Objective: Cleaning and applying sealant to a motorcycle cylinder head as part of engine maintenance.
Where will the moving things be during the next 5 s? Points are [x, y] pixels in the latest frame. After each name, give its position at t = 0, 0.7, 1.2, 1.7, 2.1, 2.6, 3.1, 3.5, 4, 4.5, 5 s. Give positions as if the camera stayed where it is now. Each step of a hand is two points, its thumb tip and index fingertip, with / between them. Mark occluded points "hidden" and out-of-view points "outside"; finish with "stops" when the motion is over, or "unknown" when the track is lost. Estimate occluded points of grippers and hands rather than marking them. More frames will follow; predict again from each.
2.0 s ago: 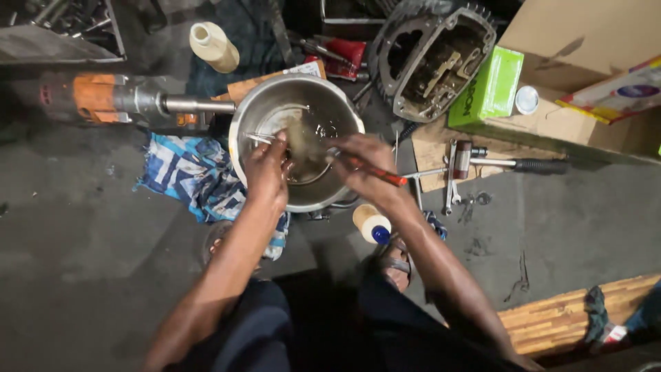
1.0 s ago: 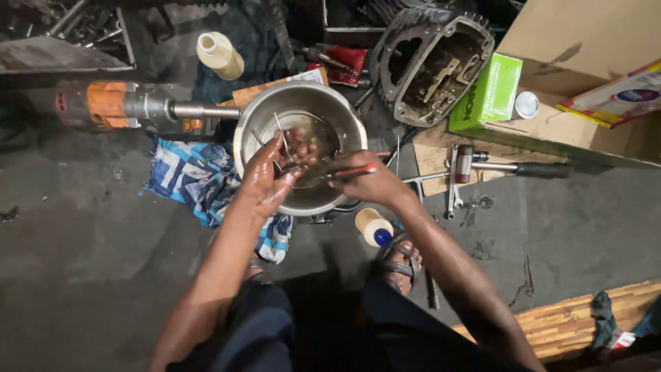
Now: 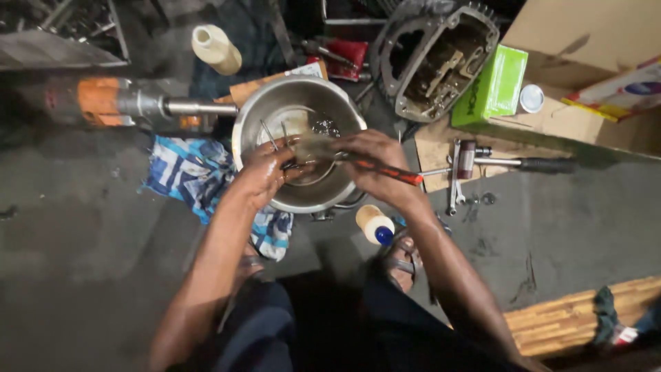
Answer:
paintbrush with red and black handle: [356, 161] [362, 141] [350, 154] [361, 128] [345, 137] [335, 165] [343, 162] [351, 169] [340, 168] [328, 156] [354, 160]
pair of metal engine valves: [277, 142] [299, 150] [294, 163] [288, 147] [276, 140] [273, 155] [269, 146] [273, 149] [268, 140] [272, 132] [294, 158]
left hand: [293, 148]/[306, 141] [304, 165]/[312, 173] [301, 160]/[301, 183] [296, 155]/[299, 171] [288, 142]/[294, 150] [282, 136]/[292, 146] [284, 136]/[301, 136] [287, 141]/[298, 143] [282, 137]/[294, 138] [284, 142]/[288, 132] [297, 163]/[310, 158]
right hand: [345, 166]/[333, 146] [344, 161]/[331, 145] [338, 152]/[336, 131] [338, 139]/[340, 121] [342, 140]/[339, 123] [340, 171]/[325, 152] [337, 173]/[317, 155] [339, 175]/[321, 156] [338, 175]/[317, 161] [332, 159]/[324, 141] [335, 163]/[331, 149]

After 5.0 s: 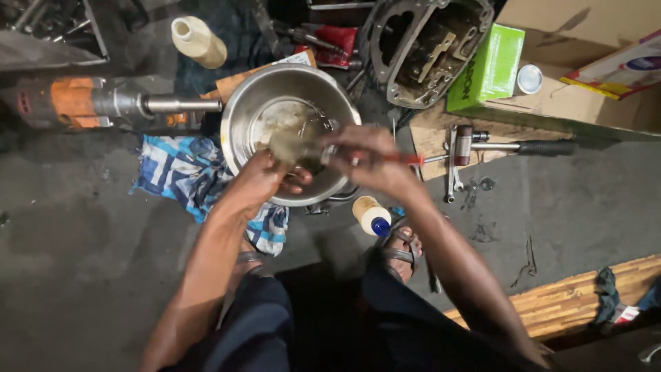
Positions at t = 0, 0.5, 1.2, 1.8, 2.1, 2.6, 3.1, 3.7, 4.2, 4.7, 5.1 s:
paintbrush with red and black handle: [348, 155] [360, 140] [342, 155] [340, 144] [346, 136] [325, 146] [346, 176] [349, 157] [338, 136] [332, 165] [340, 171]
pair of metal engine valves: [289, 155] [283, 158] [273, 160] [269, 153] [273, 151] [268, 142] [257, 133] [261, 139] [263, 144] [257, 145] [272, 149]
left hand: [293, 160]/[306, 154] [284, 163]/[283, 153] [279, 158]/[279, 151] [273, 152]/[277, 140] [278, 153]/[285, 154] [273, 134]/[284, 133] [265, 131]/[278, 132] [269, 136]/[279, 136] [266, 130]/[265, 136] [260, 131]/[278, 125] [282, 137]/[297, 134]
right hand: [329, 159]/[324, 145] [344, 148]/[333, 125] [338, 149]/[333, 129] [337, 145]/[332, 128] [338, 139]/[335, 120] [331, 150]/[320, 129] [330, 175]/[318, 159] [335, 162]/[315, 143] [334, 144]/[327, 124] [335, 166]/[316, 148] [330, 178]/[316, 165]

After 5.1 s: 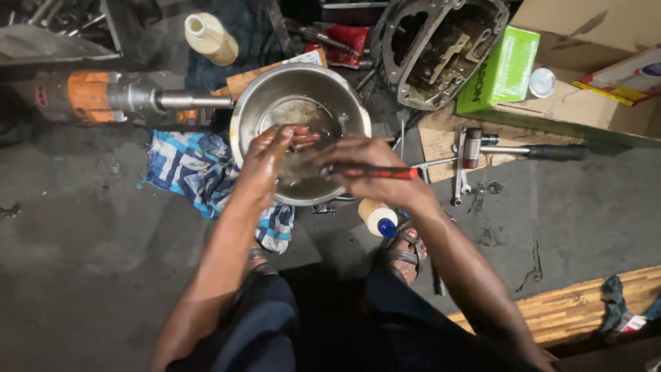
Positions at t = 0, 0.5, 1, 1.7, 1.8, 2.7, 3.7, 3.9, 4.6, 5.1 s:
paintbrush with red and black handle: [346, 170] [362, 154] [353, 157] [364, 141] [348, 146] stops
pair of metal engine valves: [280, 147] [281, 142] [274, 138] [278, 139] [281, 144] [292, 138] [292, 136] [301, 135] [288, 137] [302, 142]
squeeze bottle with blue nozzle: [378, 217] [378, 217] [378, 217] [378, 217] [378, 217] [384, 167] [352, 156] [353, 162] [377, 163] [380, 165]
left hand: [291, 135]/[305, 133] [287, 138]/[290, 143] [286, 142]/[298, 135] [302, 159]/[301, 147] [303, 163]/[306, 150] [306, 148]/[316, 149] [293, 132]/[305, 137] [297, 135]/[308, 135] [303, 148]/[312, 149] [302, 150]/[312, 148]
right hand: [337, 176]/[324, 163] [346, 163]/[332, 144] [344, 168]/[335, 151] [386, 173]/[392, 156] [415, 200]/[421, 184] [376, 196]/[374, 143] [382, 154]/[343, 134] [383, 156]/[341, 136] [374, 183]/[364, 136] [370, 194]/[365, 145]

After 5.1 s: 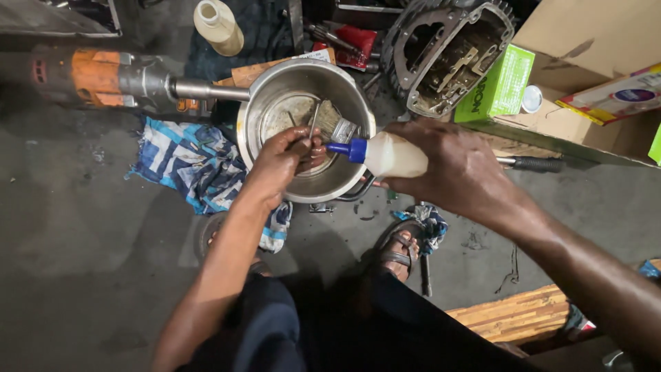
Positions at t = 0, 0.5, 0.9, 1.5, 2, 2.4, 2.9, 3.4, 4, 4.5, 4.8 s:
pair of metal engine valves: [311, 128] [302, 124] [304, 132] [316, 126] [316, 146] [312, 132] [314, 137] [313, 141] [316, 138] [304, 138] [300, 133]
squeeze bottle with blue nozzle: [401, 156] [400, 158] [400, 163] [401, 153] [401, 157] [401, 158] [399, 159] [411, 145] [412, 144] [400, 157] [402, 161]
left hand: [310, 136]/[320, 135] [318, 139]/[319, 127] [322, 135]/[324, 135] [316, 145]/[323, 114] [311, 134]/[323, 125] [313, 146]/[325, 124] [316, 140]/[334, 136] [304, 121]/[315, 168] [327, 139]/[339, 142] [308, 126]/[320, 138] [317, 141]/[323, 133]
right hand: [386, 185]/[386, 134] [393, 183]/[392, 133] [425, 167]/[395, 130] [405, 174]/[396, 126] [389, 182]/[395, 127] [390, 184]/[392, 132] [423, 155]/[388, 133] [438, 144]/[406, 110] [438, 143]/[404, 113] [429, 145]/[397, 126] [430, 160]/[393, 134]

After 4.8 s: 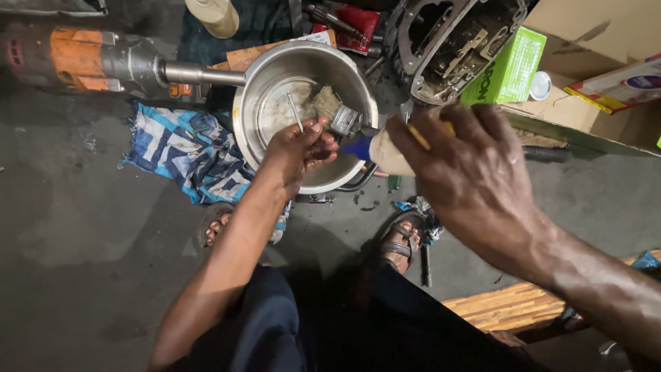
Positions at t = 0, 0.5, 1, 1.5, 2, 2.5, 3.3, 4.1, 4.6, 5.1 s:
pair of metal engine valves: [299, 122] [315, 127] [303, 124] [310, 121] [320, 131] [320, 127] [308, 129] [322, 121] [324, 136] [323, 122]
squeeze bottle with blue nozzle: [407, 149] [407, 161] [410, 160] [413, 155] [408, 161] [418, 151] [413, 156] [417, 168] [416, 166] [428, 162]
left hand: [317, 129]/[324, 122] [318, 137]/[306, 104] [312, 142]/[298, 99] [320, 136]/[332, 129] [324, 129]/[334, 126] [330, 134]/[337, 122] [319, 119]/[336, 130] [331, 140]/[301, 78] [336, 139]/[343, 134] [331, 129]/[344, 124]
right hand: [436, 148]/[398, 121] [412, 170]/[398, 130] [403, 186]/[402, 131] [439, 157]/[408, 125] [439, 156]/[406, 125] [444, 149]/[411, 118] [446, 151]/[415, 121] [442, 173]/[411, 131] [450, 159]/[413, 130] [461, 155]/[427, 127]

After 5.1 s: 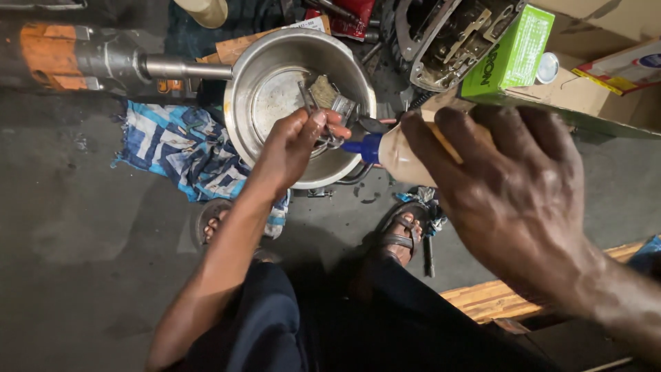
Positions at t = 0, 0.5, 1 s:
pair of metal engine valves: [315, 114] [359, 115] [310, 96]
squeeze bottle with blue nozzle: [421, 152] [534, 203] [390, 211]
left hand: [323, 121]/[336, 115] [372, 124]/[379, 97] [316, 101]/[326, 98]
right hand: [456, 142]/[419, 115] [484, 220]/[511, 160] [380, 226]/[387, 191]

